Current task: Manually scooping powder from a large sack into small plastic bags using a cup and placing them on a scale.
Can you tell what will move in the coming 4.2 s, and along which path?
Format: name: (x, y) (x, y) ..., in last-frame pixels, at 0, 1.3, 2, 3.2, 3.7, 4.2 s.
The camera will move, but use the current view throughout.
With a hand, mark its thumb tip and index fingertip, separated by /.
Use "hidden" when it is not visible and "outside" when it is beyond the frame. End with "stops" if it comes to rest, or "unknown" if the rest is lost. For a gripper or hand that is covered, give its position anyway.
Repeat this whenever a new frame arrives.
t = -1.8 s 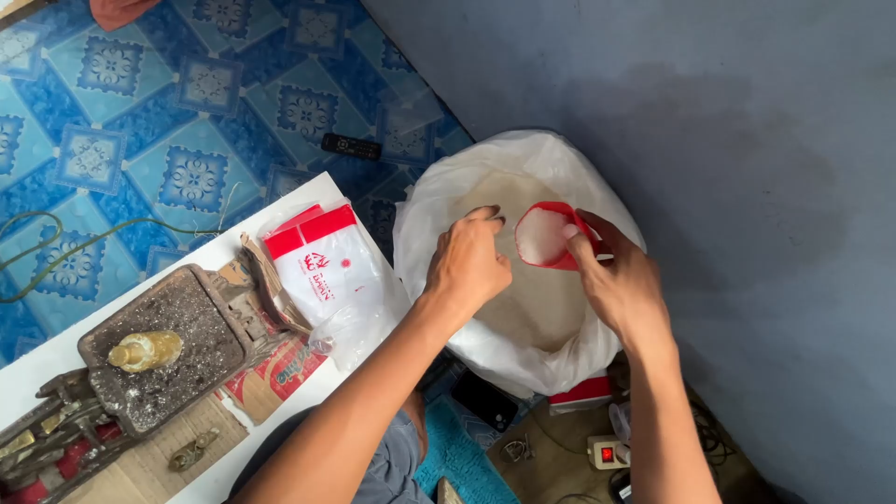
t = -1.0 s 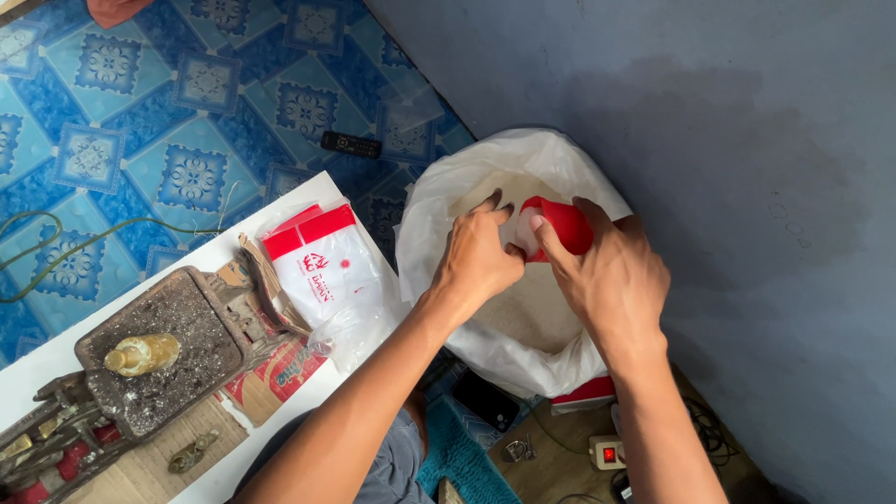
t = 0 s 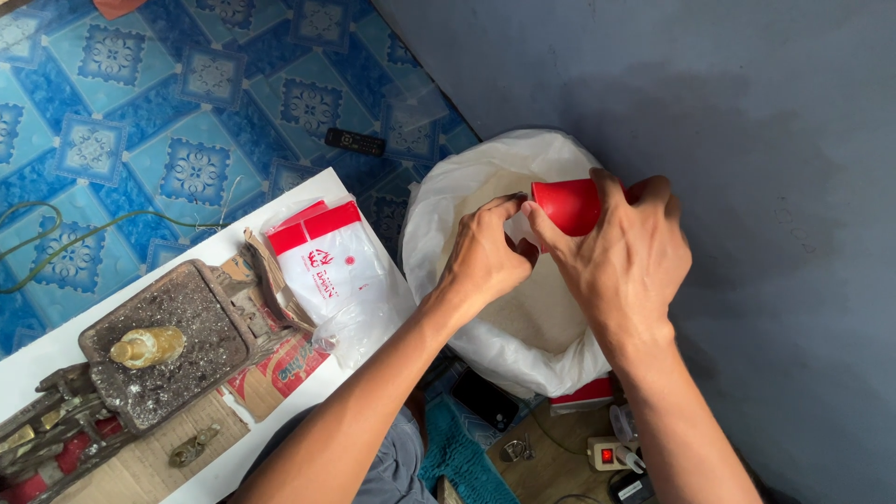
red plastic cup: (568, 207) (582, 259) (531, 274) (533, 244) (522, 278) (576, 259)
left hand: (524, 245)/(534, 218) (502, 244)/(510, 197) (489, 238)/(513, 227) (491, 244)/(505, 206) (490, 247)/(498, 203) (491, 249)/(492, 202)
right hand: (527, 210)/(597, 177) (582, 242)/(613, 234) (523, 297)/(530, 246) (524, 266)/(537, 227) (510, 284)/(513, 261) (595, 243)/(599, 237)

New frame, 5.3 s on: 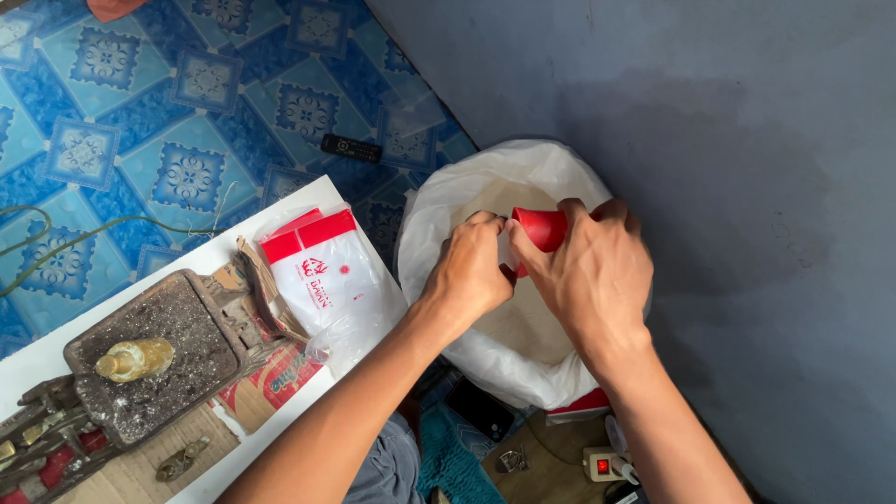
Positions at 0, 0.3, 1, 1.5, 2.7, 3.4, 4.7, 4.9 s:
red plastic cup: (540, 231) (538, 227) (533, 216) (576, 206) (511, 283) (567, 230) (534, 223) (529, 221)
small clear plastic bag: (505, 245) (503, 246) (493, 240) (506, 234) (504, 227) (505, 238) (494, 245) (498, 243)
left hand: (501, 272)/(503, 232) (503, 267)/(506, 236) (490, 258)/(503, 238) (499, 257)/(503, 204) (491, 247)/(494, 200) (495, 259)/(496, 214) (499, 257)/(503, 240) (499, 251)/(503, 238)
right hand: (509, 226)/(567, 216) (502, 224)/(573, 214) (488, 222)/(573, 207) (530, 202)/(615, 187) (505, 285)/(512, 263) (578, 218)/(602, 208) (495, 233)/(562, 199) (491, 228)/(561, 198)

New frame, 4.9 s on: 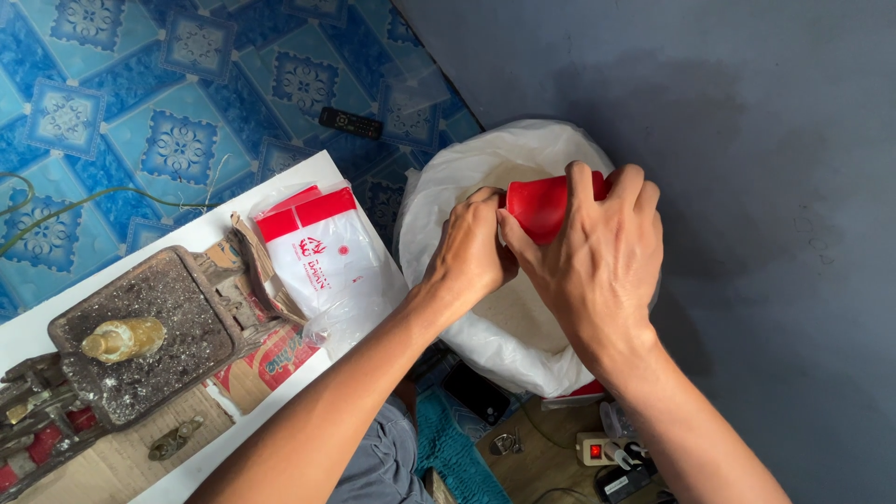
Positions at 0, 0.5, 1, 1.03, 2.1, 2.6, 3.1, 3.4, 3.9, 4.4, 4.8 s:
red plastic cup: (546, 207) (582, 192) (529, 268) (526, 270) (515, 266) (521, 259) (507, 278) (516, 280) (593, 251) (570, 219) (562, 214)
left hand: (509, 237)/(514, 223) (509, 246)/(510, 190) (501, 240)/(504, 191) (501, 240)/(504, 191) (493, 239)/(500, 195) (495, 236)/(502, 192) (498, 236)/(506, 189) (498, 237)/(504, 189) (494, 243)/(500, 196) (505, 253)/(509, 205) (512, 249)/(516, 213)
right hand: (504, 213)/(581, 184) (537, 188)/(629, 169) (542, 258)/(551, 262) (540, 260)/(547, 263) (558, 211)/(552, 193) (507, 267)/(525, 266) (471, 289)/(490, 246) (508, 285)/(514, 266) (608, 243)/(622, 223) (536, 225)/(581, 182) (522, 234)/(562, 181)

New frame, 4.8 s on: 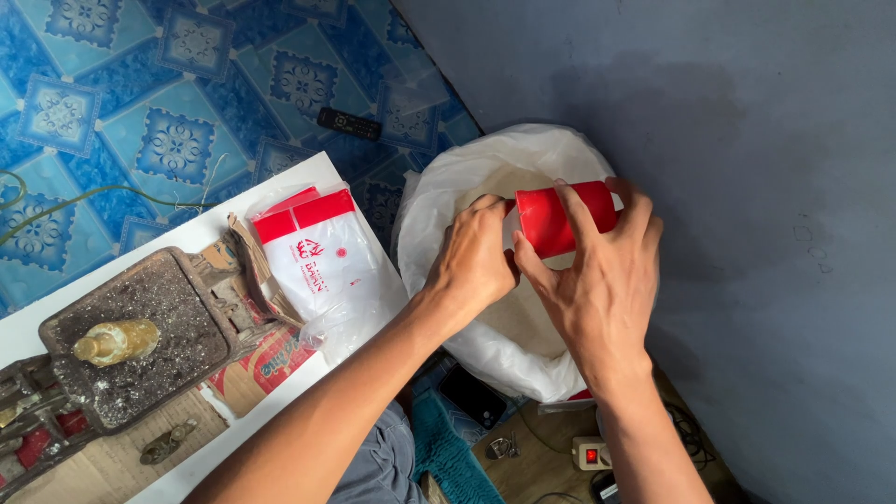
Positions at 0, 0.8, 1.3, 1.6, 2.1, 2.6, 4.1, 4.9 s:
red plastic cup: (564, 218) (585, 229) (527, 267) (509, 266) (509, 266) (509, 266) (509, 266) hidden
small clear plastic bag: (511, 231) (519, 230) (515, 230) (522, 233) (505, 233) (518, 229) hidden outside
left hand: (511, 252)/(516, 216) (505, 249)/(507, 203) (495, 249)/(502, 200) (503, 251)/(510, 203) (472, 237)/(484, 230) (477, 223)/(494, 207) unknown
right hand: (522, 238)/(563, 185) (608, 211)/(614, 205) (528, 262)/(533, 256) (573, 203)/(566, 194) (532, 228)/(525, 227) (553, 226)/(545, 219) unknown

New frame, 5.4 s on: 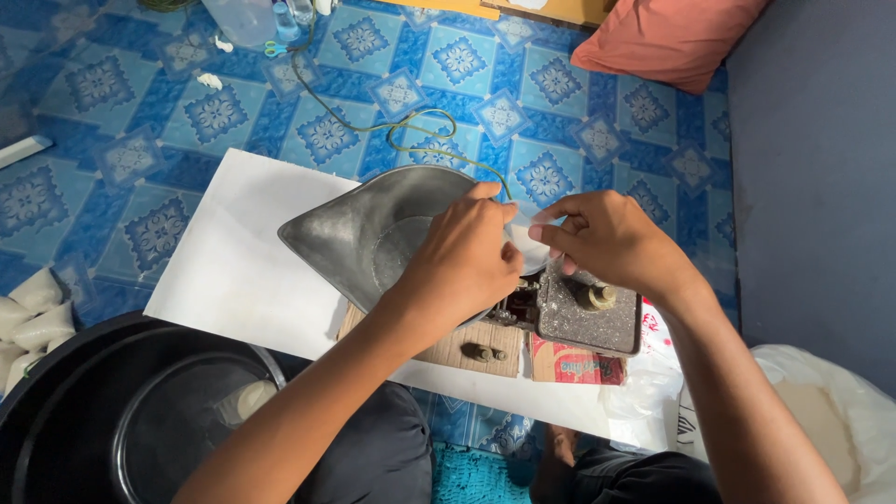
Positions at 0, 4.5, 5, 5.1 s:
red plastic cup: hidden (784, 449) (835, 430) (840, 414)
right hand: (535, 236)/(538, 231) (840, 466)/(808, 439) outside/(858, 409) outside/(859, 388)

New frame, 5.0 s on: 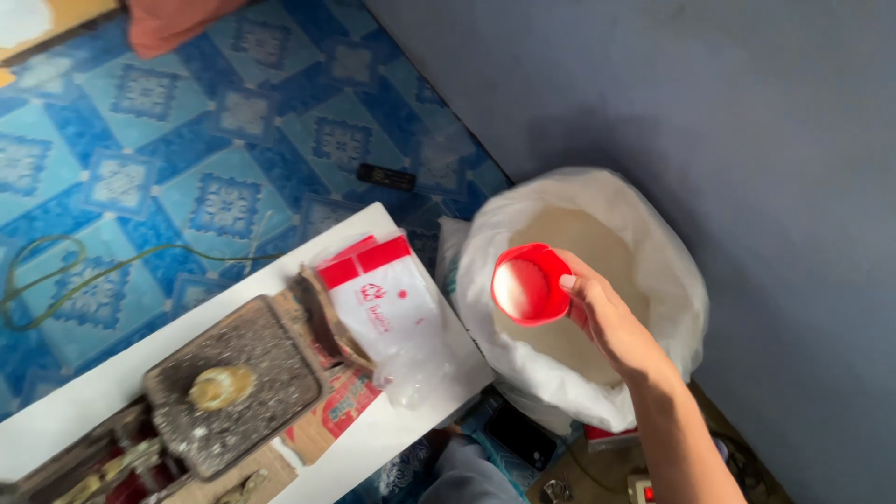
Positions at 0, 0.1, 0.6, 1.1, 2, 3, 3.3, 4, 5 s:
red plastic cup: (532, 284) (494, 297) (14, 459) outside outside outside outside outside outside
right hand: (561, 279)/(527, 253) (524, 289)/(483, 260) outside/(22, 390) outside outside outside outside outside outside

